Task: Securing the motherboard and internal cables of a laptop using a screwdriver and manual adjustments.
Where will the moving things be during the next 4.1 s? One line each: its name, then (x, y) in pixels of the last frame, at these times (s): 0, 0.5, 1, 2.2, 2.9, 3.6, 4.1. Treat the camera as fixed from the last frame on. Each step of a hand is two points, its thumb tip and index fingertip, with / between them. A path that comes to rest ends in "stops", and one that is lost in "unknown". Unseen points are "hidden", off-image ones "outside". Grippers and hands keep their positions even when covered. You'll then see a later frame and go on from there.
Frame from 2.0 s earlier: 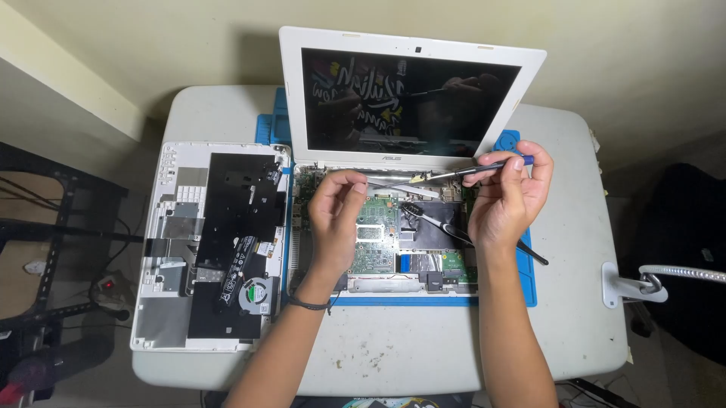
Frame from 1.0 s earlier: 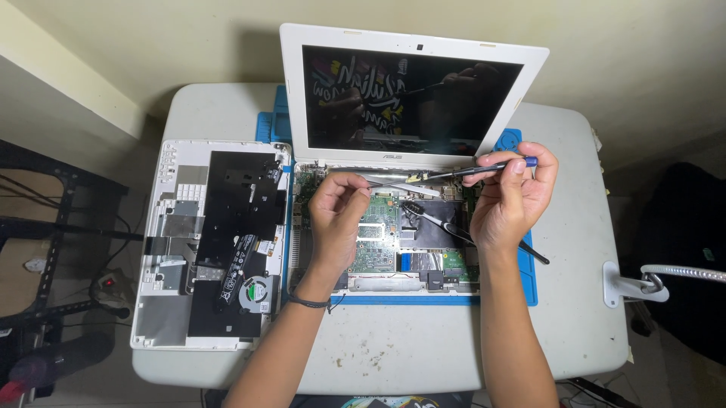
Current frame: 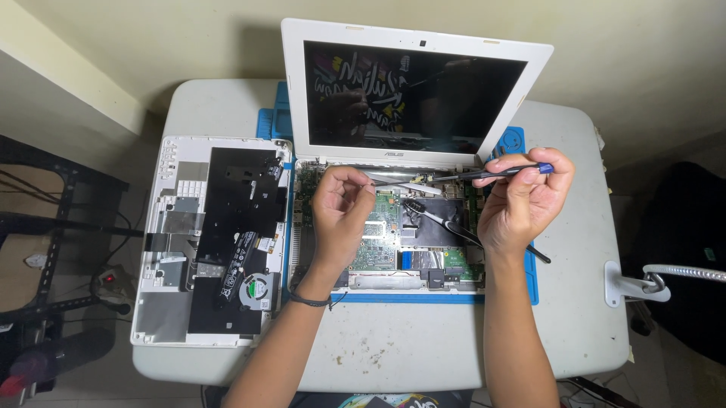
black precision screwdriver with blue cap: (471, 176) (474, 176) (477, 175) (414, 183) (311, 200) (293, 195) (287, 189)
left hand: (373, 188)/(365, 182) (377, 191)/(372, 186) (378, 195)/(387, 196) (399, 220)/(401, 196) (390, 207)/(389, 188) (329, 200)/(323, 185) (291, 185)/(319, 199)
right hand: (539, 170)/(540, 155) (543, 171)/(544, 154) (545, 163)/(548, 147) (463, 169)/(473, 147) (329, 186)/(320, 171) (279, 199)/(270, 173) (295, 176)/(276, 145)

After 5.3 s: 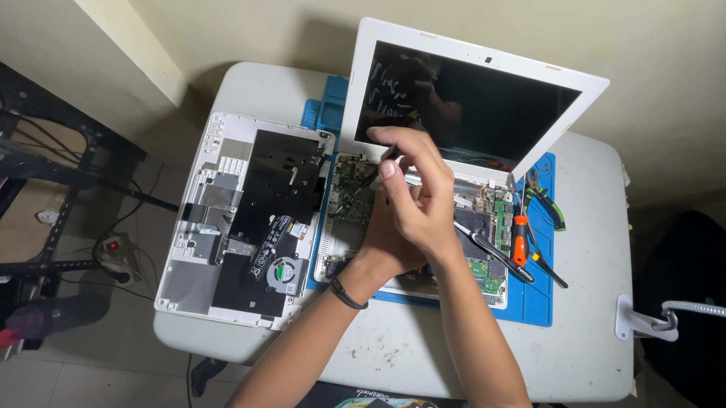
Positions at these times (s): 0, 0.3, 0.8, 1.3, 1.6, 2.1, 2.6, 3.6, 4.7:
black precision screwdriver with blue cap: (370, 178) (367, 186) (363, 193) (362, 193) (362, 186) (357, 194) (358, 195) (490, 186) (494, 188)
left hand: (372, 171)/(381, 174) (416, 179)/(413, 172) (401, 179)/(404, 201) (347, 186)/(358, 168) (357, 190)/(364, 183) (349, 194)/(368, 201) (351, 183)/(358, 178) (443, 210)/(445, 192) (443, 206)/(449, 197)
right hand: (385, 158)/(376, 134) (367, 174)/(372, 149) (362, 177)/(350, 151) (356, 173)/(347, 147) (364, 176)/(355, 150) (353, 173)/(347, 148) (367, 175)/(363, 151) (540, 179)/(543, 162) (541, 183)/(547, 162)

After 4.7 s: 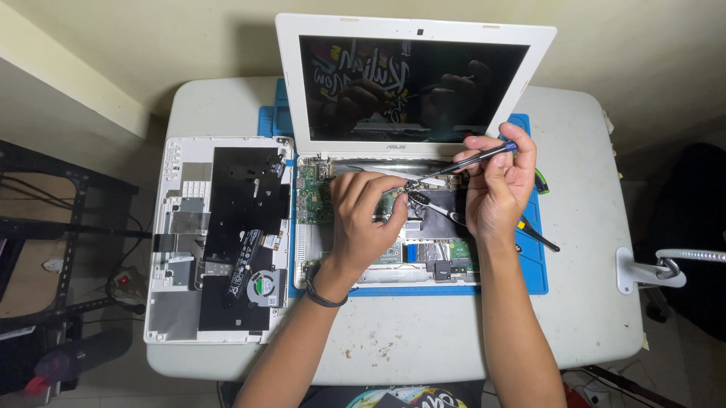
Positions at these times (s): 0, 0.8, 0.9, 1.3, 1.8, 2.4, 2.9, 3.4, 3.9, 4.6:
black precision screwdriver with blue cap: (458, 165) (456, 169) (456, 168) (458, 168) (454, 171) (470, 163) (470, 163) (471, 164) (473, 163) (480, 162)
left hand: (402, 195)/(405, 184) (397, 193)/(399, 191) (397, 193)/(399, 190) (399, 195)/(395, 190) (389, 197)/(391, 197) (380, 178)/(383, 177) (379, 177)/(382, 176) (383, 178)/(384, 176) (384, 178)/(385, 177) (388, 187)/(381, 178)
right hand: (504, 152)/(507, 128) (499, 158)/(500, 143) (498, 158)/(499, 143) (501, 159)/(502, 143) (494, 161)/(495, 146) (536, 158)/(540, 142) (539, 158)/(542, 144) (538, 156)/(540, 142) (539, 153)/(541, 142) (549, 158)/(552, 144)

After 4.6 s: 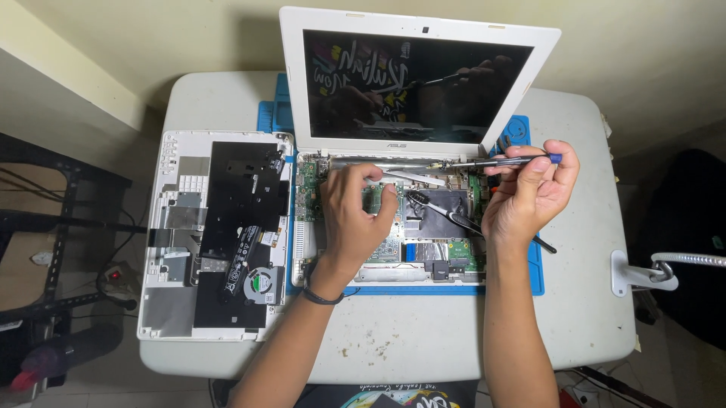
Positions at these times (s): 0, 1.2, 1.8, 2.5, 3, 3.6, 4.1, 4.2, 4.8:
black precision screwdriver with blue cap: (481, 163) (326, 149) (299, 145) (315, 146) (312, 147) (313, 150) (309, 146) (305, 149) (295, 144)
left hand: (389, 187)/(382, 178) (401, 205)/(390, 203) (394, 209)/(389, 200) (392, 208)/(385, 207) (394, 207)/(386, 201) (394, 207)/(383, 197) (391, 206)/(382, 201) (396, 204)/(382, 196) (392, 208)/(383, 192)
right hand: (549, 162)/(553, 147) (339, 141)/(328, 130) (308, 136)/(281, 105) (325, 133)/(317, 108) (327, 139)/(304, 115) (316, 144)/(306, 128) (318, 138)/(295, 112) (307, 152)/(290, 134) (309, 131)/(281, 110)

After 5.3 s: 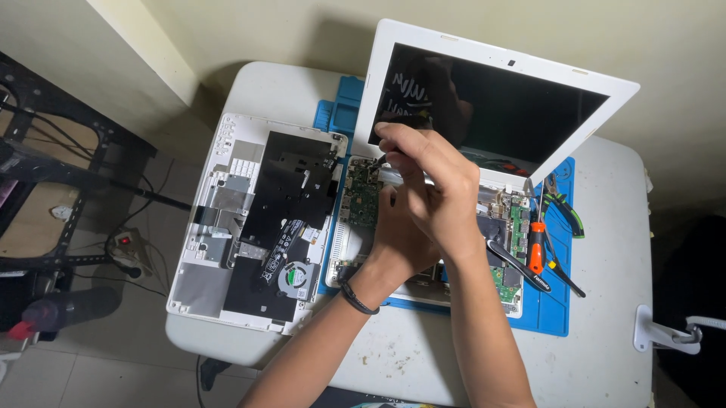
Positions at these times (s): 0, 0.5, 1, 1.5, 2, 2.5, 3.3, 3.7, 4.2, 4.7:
black precision screwdriver with blue cap: (383, 159) (391, 156) (392, 158) (397, 161) (383, 166) (484, 169) (510, 200) (510, 205) stops
left hand: (444, 224)/(437, 212) (441, 223)/(432, 215) (443, 221)/(433, 215) (440, 226)/(433, 222) (435, 223)/(429, 213) (446, 223)/(439, 205) (455, 212)/(462, 191) (457, 209)/(463, 198) (456, 209)/(458, 209) (451, 210)/(458, 212)
right hand: (388, 149)/(374, 131) (407, 149)/(387, 124) (405, 147)/(396, 112) (403, 141)/(401, 132) (389, 160)/(378, 158) (537, 148)/(534, 137) (572, 200)/(567, 190) (560, 204)/(554, 190) (556, 207)/(551, 195) (553, 207)/(548, 196)

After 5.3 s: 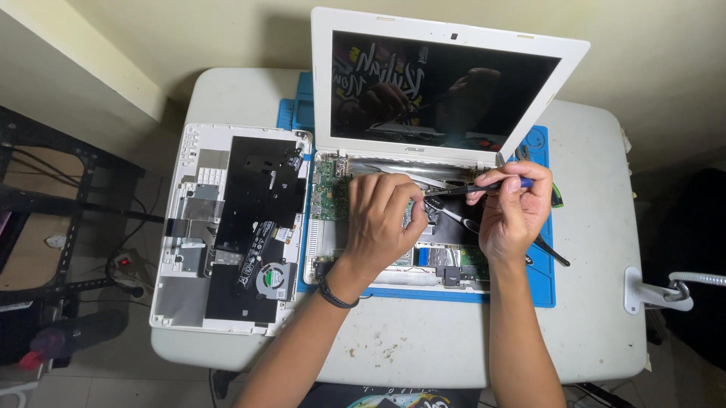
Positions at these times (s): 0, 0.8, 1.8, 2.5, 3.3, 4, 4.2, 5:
black precision screwdriver with blue cap: (471, 189) (498, 185) (502, 185) (505, 180) (354, 169) (331, 173) (323, 171) (314, 158)
left hand: (416, 200)/(418, 200) (408, 187)/(406, 192) (415, 186)/(414, 195) (416, 190)/(411, 184) (405, 207)/(399, 194) (407, 205)/(396, 203) (405, 206)/(393, 200) (399, 205)/(394, 198)
right hand: (520, 179)/(514, 168) (576, 179)/(572, 169) (580, 178)/(576, 170) (579, 176)/(582, 164) (379, 152)/(377, 133) (348, 157)/(339, 140) (321, 161)/(311, 142) (315, 147)/(302, 118)

